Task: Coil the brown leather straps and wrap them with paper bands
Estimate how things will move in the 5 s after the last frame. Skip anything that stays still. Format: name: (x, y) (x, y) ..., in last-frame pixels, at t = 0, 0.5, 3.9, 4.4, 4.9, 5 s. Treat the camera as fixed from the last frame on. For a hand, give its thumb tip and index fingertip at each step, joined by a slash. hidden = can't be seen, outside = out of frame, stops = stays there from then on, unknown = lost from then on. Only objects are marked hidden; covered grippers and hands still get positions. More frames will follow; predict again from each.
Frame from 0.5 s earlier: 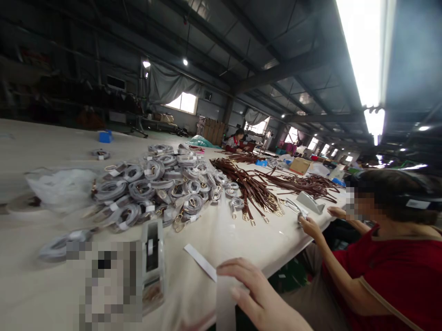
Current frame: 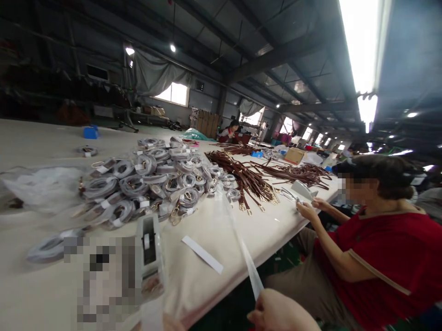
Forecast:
long translucent plastic sleeve: (251, 271) outside hidden hidden (208, 296) (202, 307)
brown leather strap with gold clasps: hidden hidden hidden (242, 201) (248, 207) (247, 217)

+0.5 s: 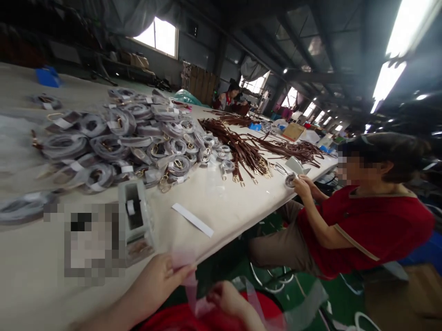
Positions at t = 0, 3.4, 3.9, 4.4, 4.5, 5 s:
long translucent plastic sleeve: (197, 302) hidden hidden (197, 255) (191, 265) (206, 297)
brown leather strap with gold clasps: hidden hidden (235, 173) (241, 180) (239, 188) (221, 219)

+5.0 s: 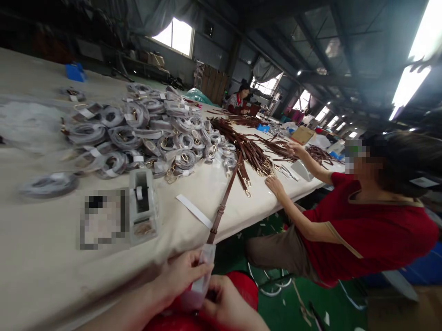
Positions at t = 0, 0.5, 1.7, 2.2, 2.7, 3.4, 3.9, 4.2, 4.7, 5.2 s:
long translucent plastic sleeve: (200, 280) (205, 293) (191, 282) (197, 286) (194, 276) (186, 278) (194, 266) (196, 261) (196, 251) (195, 258)
brown leather strap with gold clasps: (221, 211) (229, 224) (259, 221) (248, 218) (229, 217) (231, 223) (228, 220) (217, 223) (216, 217) (234, 221)
left hand: (213, 264)/(208, 268) (205, 304)/(192, 312) (186, 293)/(178, 297) (200, 298)/(203, 296) (201, 258)/(202, 283) (190, 266)/(184, 293) (199, 253)/(197, 276) (200, 245)/(201, 266) (194, 246)/(191, 264) unknown
right hand: (196, 302)/(196, 307) (219, 233)/(218, 243) (249, 236)/(240, 242) (239, 233)/(233, 240) (213, 251)/(207, 246) (229, 236)/(227, 230) (222, 237)/(220, 233) (210, 243)/(209, 237) (219, 217)/(215, 218) (224, 237)/(222, 236)

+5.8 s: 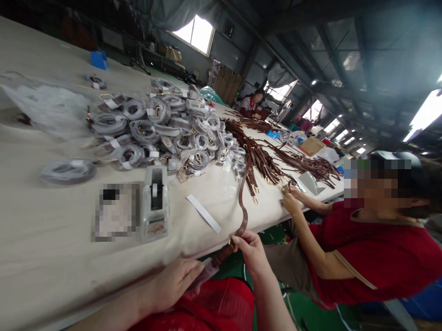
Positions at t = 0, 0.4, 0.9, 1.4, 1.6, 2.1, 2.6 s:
long translucent plastic sleeve: (205, 274) (207, 266) (207, 264) (202, 288) (203, 277) (200, 273) (198, 269)
brown leather strap with gold clasps: (244, 221) (240, 223) (236, 226) (256, 236) (259, 234) stops
left hand: (205, 267)/(200, 293) (209, 255)/(206, 282) (213, 271)/(211, 274) (209, 301)/(207, 301) (209, 289)/(205, 293) (209, 281)/(210, 280) (203, 279)/(207, 273)
right hand: (234, 239)/(232, 245) (228, 243)/(226, 241) (224, 250)/(222, 246) (223, 309)/(228, 305) (218, 281)/(225, 280) (237, 248)/(225, 257) (239, 244)/(228, 251)

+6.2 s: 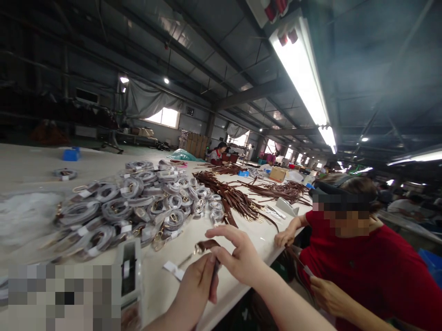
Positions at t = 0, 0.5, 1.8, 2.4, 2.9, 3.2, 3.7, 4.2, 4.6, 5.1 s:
long translucent plastic sleeve: hidden (215, 272) outside outside outside outside outside outside outside outside
brown leather strap with gold clasps: (209, 246) (222, 247) outside (194, 328) outside outside outside outside outside outside
right hand: (213, 249)/(207, 236) (231, 213)/(220, 225) outside outside outside outside (220, 319)/(222, 330) outside (213, 319)/outside outside

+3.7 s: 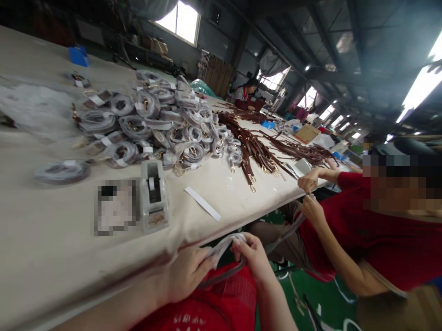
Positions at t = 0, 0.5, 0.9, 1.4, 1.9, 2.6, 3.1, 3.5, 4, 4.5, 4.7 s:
long translucent plastic sleeve: (224, 248) (203, 252) (218, 245) (203, 242) (207, 240) (197, 229) (194, 222) (207, 234) (197, 261) (195, 254) (199, 251)
brown leather strap with gold clasps: (224, 248) (203, 252) (218, 245) (203, 242) (207, 240) (197, 229) (194, 222) (207, 234) (197, 261) (195, 254) (199, 251)
left hand: (219, 259)/(215, 276) (204, 223)/(217, 235) (212, 252)/(210, 253) (201, 216)/(212, 239) (207, 247)/(203, 251) (194, 208)/(207, 221) (199, 221)/(200, 223) (215, 255)/(205, 241) (204, 235)/(208, 269) (196, 260)/(207, 255) (202, 255)/(208, 252)
right hand: (233, 241)/(232, 247) (186, 288)/(177, 296) (230, 243)/(224, 256) (193, 277)/(185, 274) (226, 246)/(219, 253) (198, 262)/(199, 257) (200, 264)/(202, 267) (218, 259)/(221, 257) (220, 240)/(212, 258) (209, 256)/(202, 245) (206, 259)/(203, 244)

